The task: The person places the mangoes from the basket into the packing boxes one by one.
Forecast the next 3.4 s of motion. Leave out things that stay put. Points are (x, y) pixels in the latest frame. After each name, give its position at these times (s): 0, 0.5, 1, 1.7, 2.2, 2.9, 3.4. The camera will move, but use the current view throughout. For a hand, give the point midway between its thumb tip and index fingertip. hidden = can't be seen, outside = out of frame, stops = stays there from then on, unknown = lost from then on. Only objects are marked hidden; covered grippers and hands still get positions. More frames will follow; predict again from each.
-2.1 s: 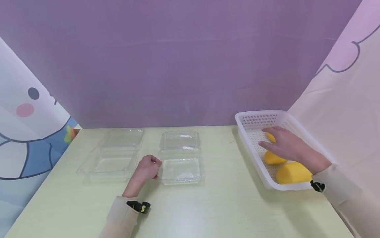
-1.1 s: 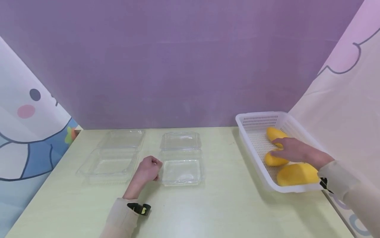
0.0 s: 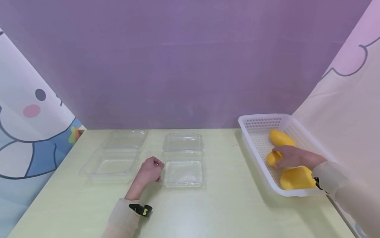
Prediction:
small yellow mango: (278, 159) (275, 156) (276, 159) (276, 154) (277, 150) (275, 145) (270, 140)
right hand: (273, 158) (270, 156) (265, 162) (264, 153) (264, 147) (262, 140) (257, 135)

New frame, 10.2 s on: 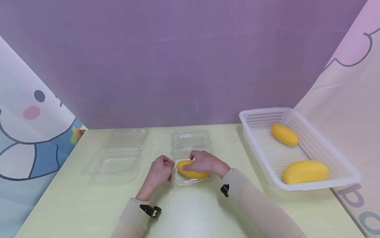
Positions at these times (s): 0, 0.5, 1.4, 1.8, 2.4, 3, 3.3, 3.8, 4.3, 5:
small yellow mango: (193, 169) (192, 169) (186, 167) stops
right hand: (185, 166) (188, 166) (181, 163) (183, 161) (190, 155) (199, 147) (207, 144) (219, 136) (228, 131) (241, 127)

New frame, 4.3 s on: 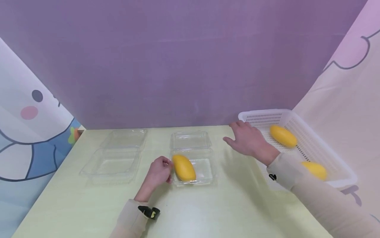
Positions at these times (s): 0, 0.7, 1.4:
right hand: (227, 133) (239, 128) (254, 123)

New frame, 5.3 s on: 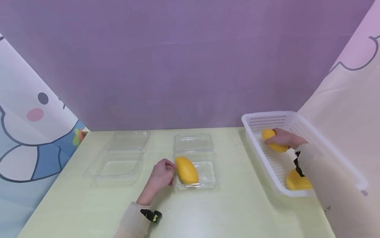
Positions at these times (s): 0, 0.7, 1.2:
small yellow mango: (275, 140) (272, 134) (265, 130)
right hand: (266, 140) (263, 133) (256, 128)

